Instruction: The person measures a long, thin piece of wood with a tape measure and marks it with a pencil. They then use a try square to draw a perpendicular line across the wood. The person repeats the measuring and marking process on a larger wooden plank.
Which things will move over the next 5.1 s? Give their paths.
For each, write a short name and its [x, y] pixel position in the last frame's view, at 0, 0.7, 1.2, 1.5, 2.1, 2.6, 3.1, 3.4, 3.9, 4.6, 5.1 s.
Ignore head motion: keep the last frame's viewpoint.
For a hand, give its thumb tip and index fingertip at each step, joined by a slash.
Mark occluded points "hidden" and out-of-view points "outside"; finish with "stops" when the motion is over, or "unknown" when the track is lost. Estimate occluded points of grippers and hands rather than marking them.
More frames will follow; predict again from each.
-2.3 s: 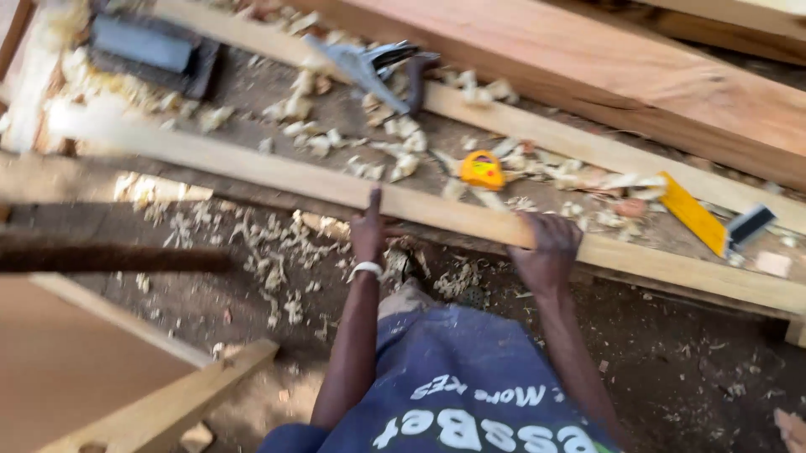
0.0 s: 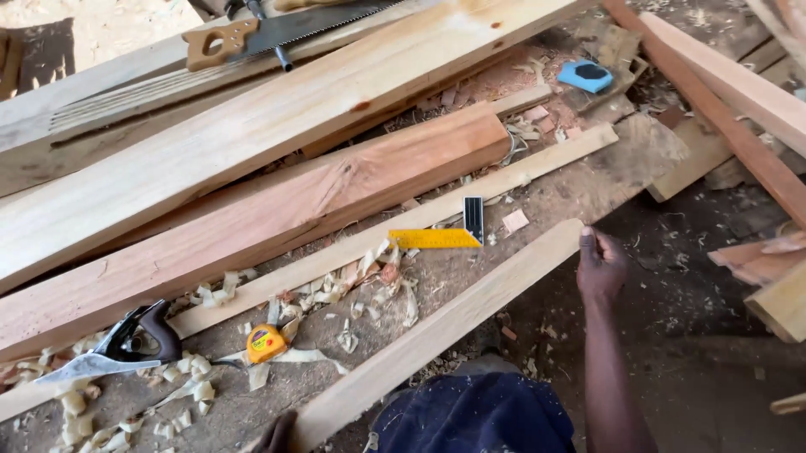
long thin pale wood strip: [378, 375] [358, 357] stops
yellow tape measure: [264, 342] [264, 342] [264, 342] [270, 342] [282, 342] [454, 294] [456, 315] [377, 339] [357, 357] [365, 352] [362, 352]
red pencil: hidden hidden hidden hidden hidden hidden hidden [622, 200] [616, 211] [607, 212] [601, 203]
right hand: [584, 236]/[584, 234] [592, 215]/[602, 205] [584, 244]/[577, 241] [608, 258]/[601, 263] [555, 266]/[549, 275] [472, 284]/[467, 282] [555, 273]/[560, 262] [603, 204]/[610, 193] [590, 209]/[596, 203] [586, 216]/[587, 216] [594, 196]/[596, 203]

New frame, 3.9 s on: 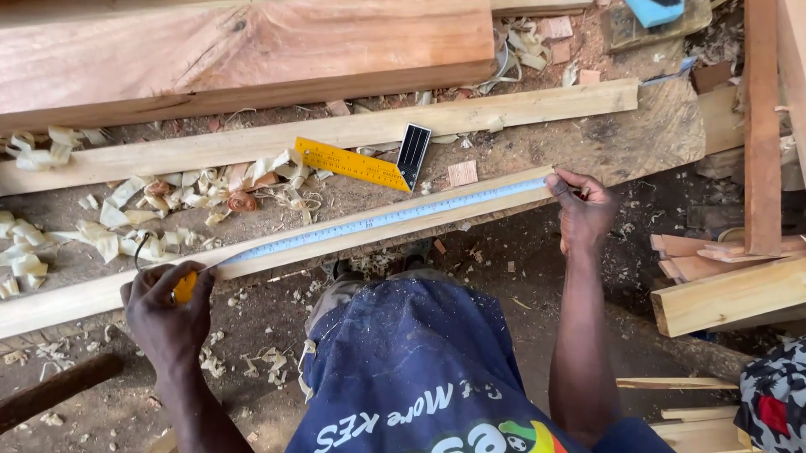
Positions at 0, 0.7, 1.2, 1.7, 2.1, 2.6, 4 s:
red pencil: [576, 191] [562, 194] [562, 178] [549, 192] [548, 198] [547, 199] [487, 210]
right hand: [549, 178]/[560, 172] [535, 190]/[539, 188] [559, 166]/[558, 174] [538, 186]/[546, 190] [537, 190]/[546, 198] [536, 191]/[545, 201] [477, 203]/[487, 212]

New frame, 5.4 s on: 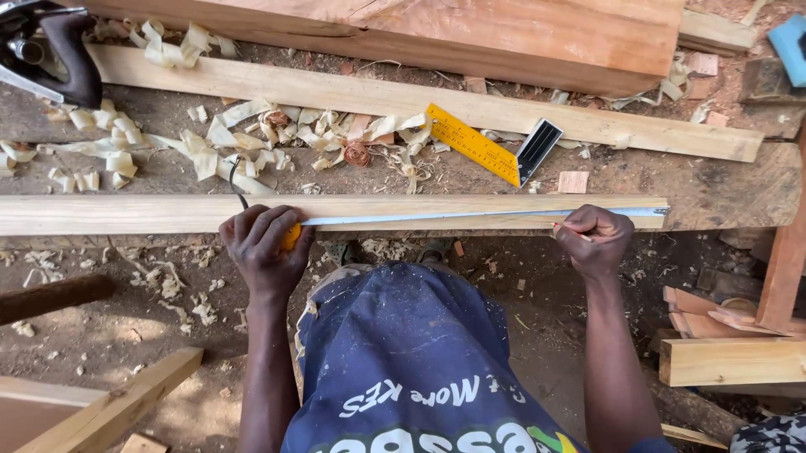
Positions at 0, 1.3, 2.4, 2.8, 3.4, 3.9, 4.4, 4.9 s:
red pencil: [574, 232] [529, 227] [506, 231] [477, 229] [467, 227] [443, 226] [429, 227] [433, 226]
right hand: [554, 227]/[568, 233] [513, 218]/[529, 226] [490, 224]/[504, 230] [463, 223]/[475, 228] [453, 219]/[465, 226] [431, 222]/[442, 227] [416, 220]/[428, 226] [415, 220]/[429, 224]

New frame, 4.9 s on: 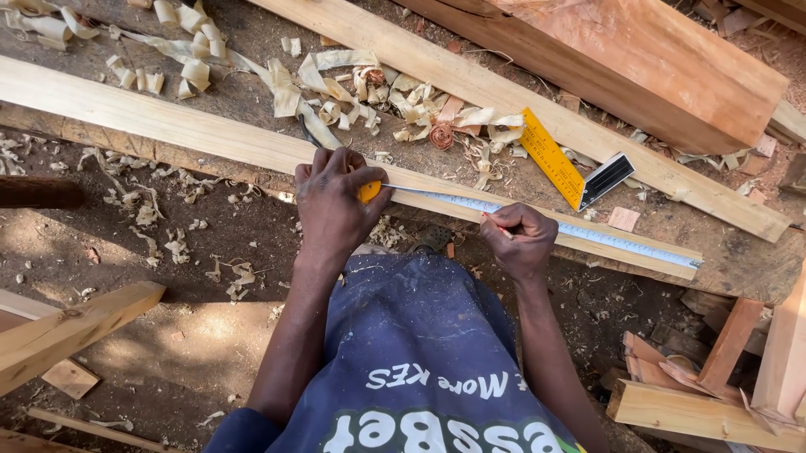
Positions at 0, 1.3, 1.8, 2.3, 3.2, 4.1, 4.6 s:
yellow tape measure: [368, 191] [368, 189] [369, 193] [374, 182] outside outside outside
red pencil: [499, 228] [474, 223] [479, 227] hidden hidden hidden hidden
left hand: [386, 190]/[379, 185] [384, 194]/[377, 186] [386, 194]/[380, 185] [399, 187]/[389, 187] outside outside outside
right hand: [481, 218]/[495, 225] [458, 215]/[472, 223] [460, 214]/[475, 219] [569, 215]/[574, 188] [775, 225]/[768, 211] [774, 234]/[772, 219] [767, 231]/[761, 217]

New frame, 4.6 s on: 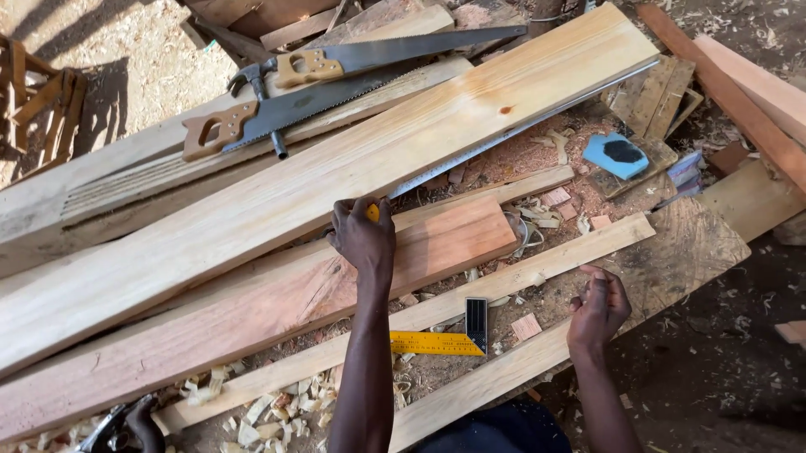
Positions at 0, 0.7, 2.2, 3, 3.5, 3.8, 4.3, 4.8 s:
yellow tape measure: [371, 211] [363, 247] outside outside outside outside stops
red pencil: hidden hidden [656, 332] [652, 327] [623, 353] [529, 395] outside outside
left hand: [383, 202]/[377, 205] [378, 236]/[378, 242] outside outside outside outside outside outside
right hand: [598, 275]/[585, 268] [599, 284]/[588, 278] [623, 320]/[635, 311] [623, 328]/[631, 314] [597, 339]/[592, 333] outside/[405, 438] outside outside

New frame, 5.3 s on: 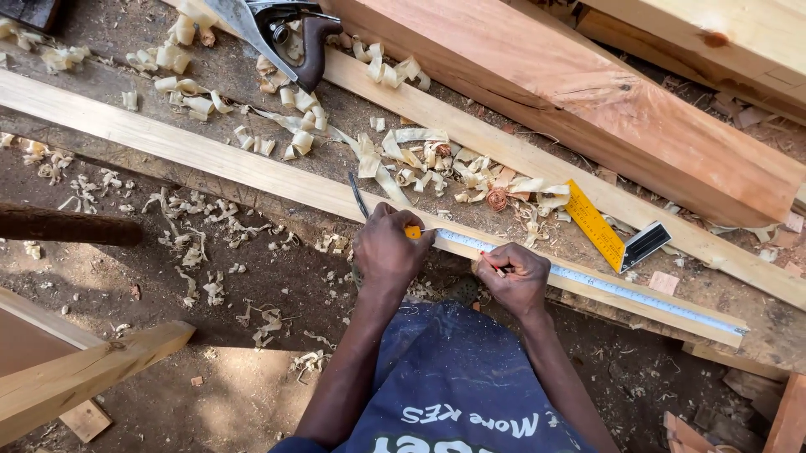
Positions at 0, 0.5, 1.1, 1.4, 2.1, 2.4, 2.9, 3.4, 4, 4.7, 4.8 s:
yellow tape measure: [412, 232] [457, 285] [462, 288] [390, 154] [366, 153] stops
yellow and black try square: [607, 234] [603, 226] [666, 241] [563, 270] [469, 220] [468, 220] [469, 213] [490, 229] [498, 224] [522, 234] [521, 236]
red pencil: [494, 266] hidden hidden hidden hidden [494, 278] [484, 242] [526, 271] [515, 257] [554, 273] [547, 270]
left hand: [426, 235]/[419, 233] [473, 293]/[473, 286] [483, 298]/[484, 291] [412, 165]/[408, 158] [435, 274]/[464, 244] [437, 276]/[468, 245] [440, 270]/[473, 241] [465, 280]/[496, 251] [474, 278]/[505, 254] [501, 290]/[530, 262] [502, 291]/[531, 261]
right hand: [482, 260]/[491, 267] [606, 242]/[617, 220] [669, 257]/[673, 257] [558, 293]/[581, 275] [491, 282]/[508, 270] [488, 273]/[496, 265] [480, 246]/[481, 234] [520, 267]/[526, 258] [514, 265]/[509, 252] [551, 271]/[554, 259] [546, 266]/[550, 256]

